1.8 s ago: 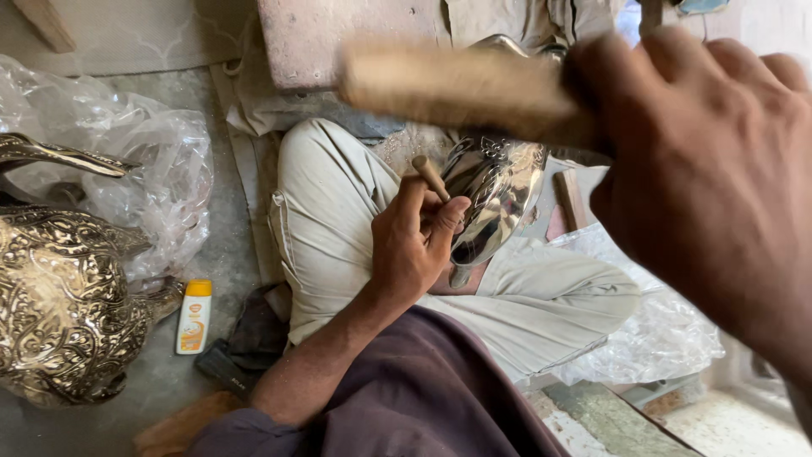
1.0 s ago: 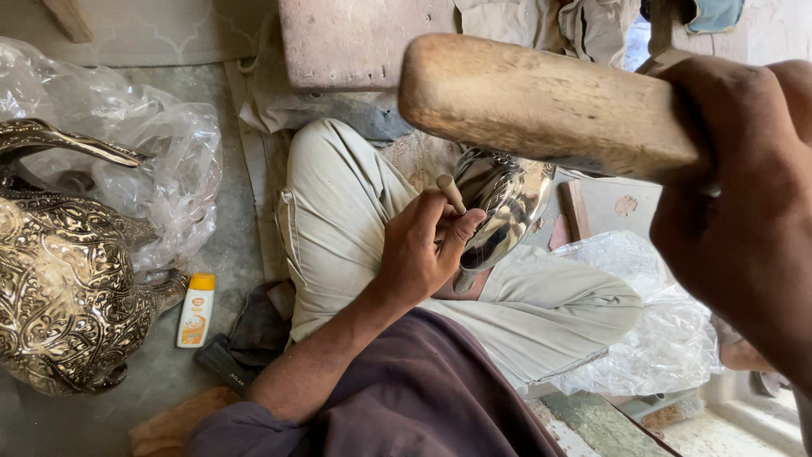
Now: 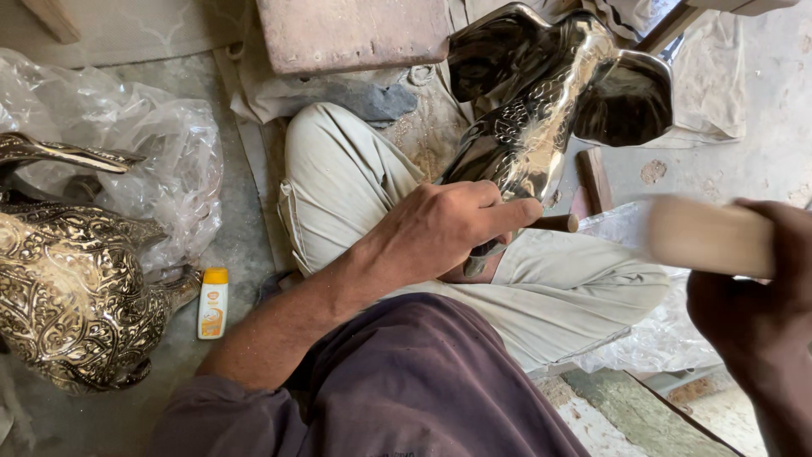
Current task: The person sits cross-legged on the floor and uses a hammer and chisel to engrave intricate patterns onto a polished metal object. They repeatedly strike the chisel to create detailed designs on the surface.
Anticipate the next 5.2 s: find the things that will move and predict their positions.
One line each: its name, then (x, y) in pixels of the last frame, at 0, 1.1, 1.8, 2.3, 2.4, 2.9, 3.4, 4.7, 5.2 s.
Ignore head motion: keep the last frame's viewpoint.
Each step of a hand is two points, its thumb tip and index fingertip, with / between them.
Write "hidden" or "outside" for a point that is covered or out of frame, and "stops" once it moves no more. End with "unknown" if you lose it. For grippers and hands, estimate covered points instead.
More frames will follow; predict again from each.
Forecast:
wooden mallet stick: (736, 239) (679, 124) (492, 130) (676, 114) (694, 164) (728, 202) (650, 159) (490, 107) (517, 137)
small engraving chisel: (546, 223) (495, 184) (434, 214) (494, 200) (519, 199) (512, 207) (491, 156) (421, 192) (428, 213)
left hand: (511, 223)/(527, 215) (494, 208)/(500, 180) (464, 217)/(443, 215) (487, 219)/(493, 186) (483, 210)/(510, 189) (489, 224)/(506, 197) (489, 199)/(492, 162) (448, 208)/(429, 209) (453, 214)/(434, 216)
right hand: (724, 239)/(730, 218) (691, 181)/(689, 159) (586, 103)/(542, 63) (700, 171)/(689, 132) (710, 198)/(704, 171) (703, 226)/(696, 207) (689, 215)/(683, 180) (558, 84)/(538, 46) (610, 138)/(586, 74)

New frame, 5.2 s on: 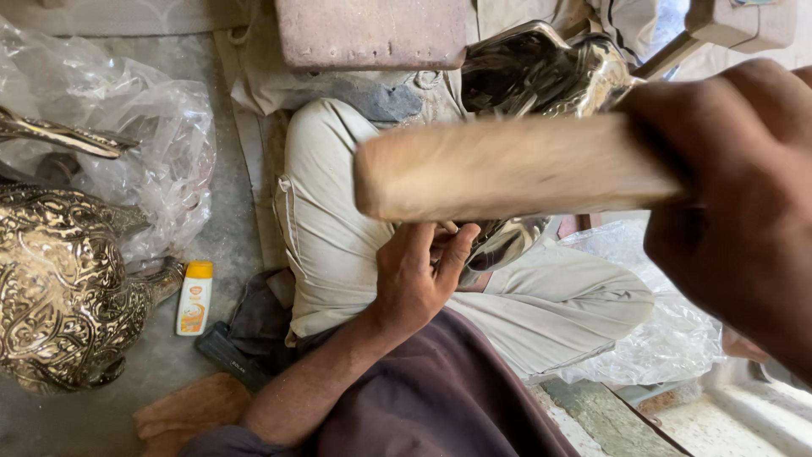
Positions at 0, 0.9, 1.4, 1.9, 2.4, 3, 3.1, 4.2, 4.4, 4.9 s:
wooden mallet stick: (558, 165) (673, 280) (715, 293) (629, 213) (693, 119) (565, 128) (537, 104) (701, 250) (770, 338) (745, 348)
small engraving chisel: (449, 228) (476, 256) (457, 233) (452, 205) (482, 202) (457, 219) (445, 224) (517, 257) (517, 279) (445, 244)
left hand: (476, 233)/(454, 232) (477, 271)/(483, 237) (482, 255)/(470, 245) (472, 233)/(465, 202) (495, 243)/(484, 208) (481, 250)/(461, 229) (473, 249)/(453, 239) (489, 267)/(516, 248) (481, 272)/(515, 267) (453, 272)/(446, 246)
right hand: (657, 176)/(643, 111) (732, 315)/(758, 277) (777, 331)/(757, 283) (688, 235)/(681, 205) (665, 189)/(671, 189) (648, 159)/(625, 106) (623, 150)/(616, 97) (721, 290)/(723, 251) (702, 318)/(718, 308) (672, 349)/(712, 344)

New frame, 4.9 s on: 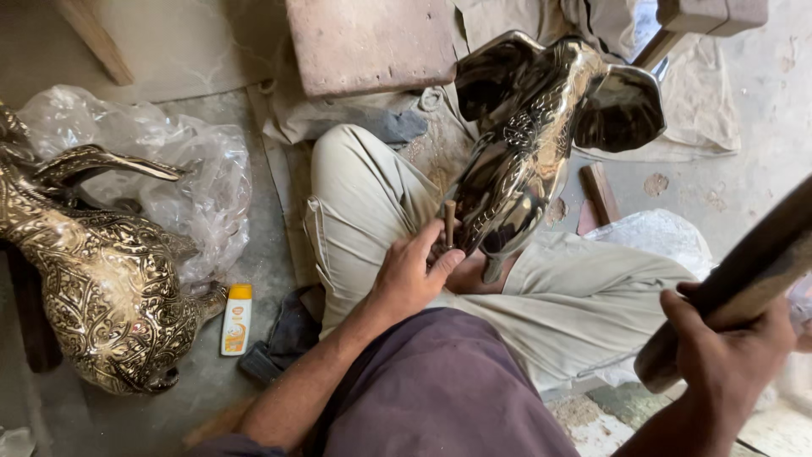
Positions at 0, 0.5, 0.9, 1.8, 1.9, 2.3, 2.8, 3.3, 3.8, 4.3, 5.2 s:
wooden mallet stick: (742, 282) (744, 342) (675, 318) (666, 292) (687, 240) (642, 192) (586, 132) (620, 166) (650, 191) (628, 296) (654, 222)
small engraving chisel: (449, 228) (443, 229) (434, 227) (466, 160) (481, 166) (491, 184) (457, 180) (445, 186) (476, 207) (527, 263) (486, 199)
left hand: (460, 252)/(451, 232) (452, 253)/(445, 239) (446, 249)/(439, 241) (474, 198)/(479, 165) (480, 205)/(485, 158) (487, 220)/(497, 187) (463, 211)/(459, 184) (460, 213)/(456, 191) (476, 237)/(475, 202) (499, 238)/(522, 245) (483, 230)/(487, 193)
right hand: (676, 296)/(713, 286) (707, 318)/(733, 318) (633, 310)/(644, 306) (627, 285)/(650, 269) (633, 275)/(656, 259) (643, 256)/(663, 242) (606, 200)/(627, 188) (632, 217)/(651, 213) (671, 268)/(683, 274) (640, 307)/(657, 301) (672, 272)/(675, 251)

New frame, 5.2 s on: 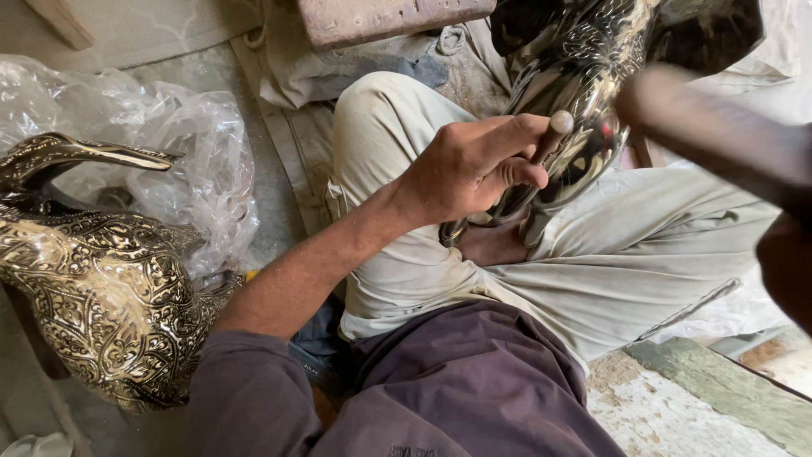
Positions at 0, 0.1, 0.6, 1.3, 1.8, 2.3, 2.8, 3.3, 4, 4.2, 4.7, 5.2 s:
wooden mallet stick: (736, 146) (725, 139) (653, 94) outside (752, 200) (748, 296) (762, 223) (726, 116) (661, 83) (657, 113) (682, 128) outside
small engraving chisel: (549, 140) (543, 149) (503, 149) (565, 146) (569, 172) (592, 238) (522, 130) (551, 152) (507, 144) (504, 158) (543, 161) (582, 200)
left hand: (544, 178)/(554, 131) (541, 177)/(555, 142) (517, 182)/(510, 142) (556, 186)/(565, 132) (551, 192)/(574, 152) (563, 231)/(580, 214) (534, 159)/(530, 139) (525, 165)/(545, 128) (519, 181)/(509, 142) (518, 183)/(506, 148) (545, 194)/(545, 154) (544, 204)/(581, 185)
right hand: (758, 203)/(763, 178) (755, 209)/(755, 179) (776, 171)/(743, 121) (773, 207)/(768, 164) (769, 252)/(781, 209) (740, 228)/(774, 221) (704, 228)/(759, 220) (754, 188)/(755, 161) (735, 150)/(725, 117) (738, 151)/(726, 120) (753, 157)/(737, 127) (755, 232)/(764, 207)

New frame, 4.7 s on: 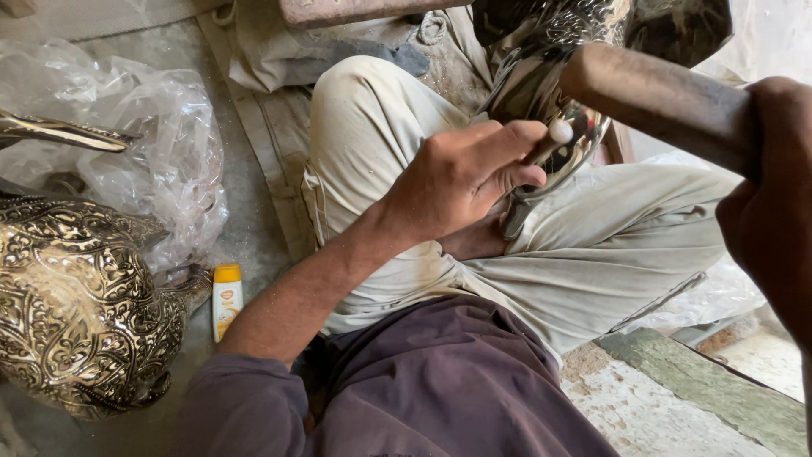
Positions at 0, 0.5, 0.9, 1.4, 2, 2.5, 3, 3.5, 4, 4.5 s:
wooden mallet stick: (691, 114) outside (783, 297) (701, 215) (665, 159) (683, 184) (692, 146) (768, 311) (730, 196) (691, 142)
small engraving chisel: (546, 146) (586, 188) (588, 248) (467, 131) (485, 161) (499, 184) (533, 175) (567, 236) (493, 150) (495, 177)
left hand: (547, 181)/(548, 138) (545, 192)/(586, 172) (568, 216)/(576, 215) (498, 160)/(483, 142) (521, 182)/(527, 166) (514, 191)/(505, 167) (532, 197)/(535, 161) (541, 215)/(556, 209) (513, 181)/(498, 160) (506, 185)/(504, 165)
right hand: (763, 147)/(751, 114) (757, 225)/(770, 199) (729, 232)/(753, 216) (714, 244)/(747, 214) (734, 179)/(728, 142) (747, 198)/(743, 166) (763, 188)/(756, 151) (730, 238)/(749, 210) (716, 217)/(742, 188) (739, 179)/(719, 146)

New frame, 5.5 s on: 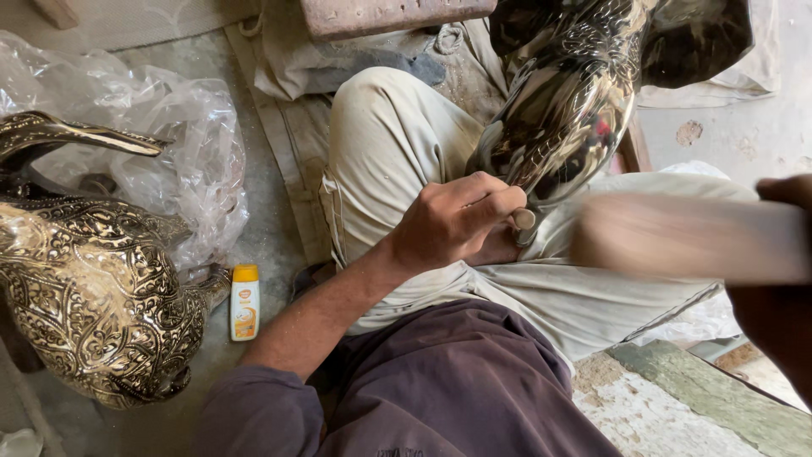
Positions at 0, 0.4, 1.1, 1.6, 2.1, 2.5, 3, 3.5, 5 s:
wooden mallet stick: (710, 239) outside (717, 205) (703, 220) (673, 247) (722, 215) (712, 224) (787, 222) (805, 172)
small engraving chisel: (516, 220) (485, 162) (561, 232) (571, 240) (680, 222) (676, 216) (727, 216) (786, 132) (766, 158)
polished, partly engraved brass elephant: (577, 74) (577, 74) (587, 107) (616, 121) (641, 145) (677, 123) (658, 147) (650, 146) (650, 146)
left hand: (513, 213)/(517, 196) (495, 194)/(487, 174) (557, 260)/(538, 247) (574, 268)/(551, 251) (674, 250)/(651, 232) (682, 244)/(654, 223) (727, 235)/(706, 219) (794, 172)/(770, 148) (768, 190)/(751, 173)
right hand: (732, 228)/(754, 205) (771, 255)/(803, 248) (671, 207)/(688, 203) (663, 233)/(678, 222) (652, 249)/(664, 241) (708, 214)/(690, 218) (692, 224)/(687, 219) (755, 243)/(764, 232) (810, 224)/(811, 203)

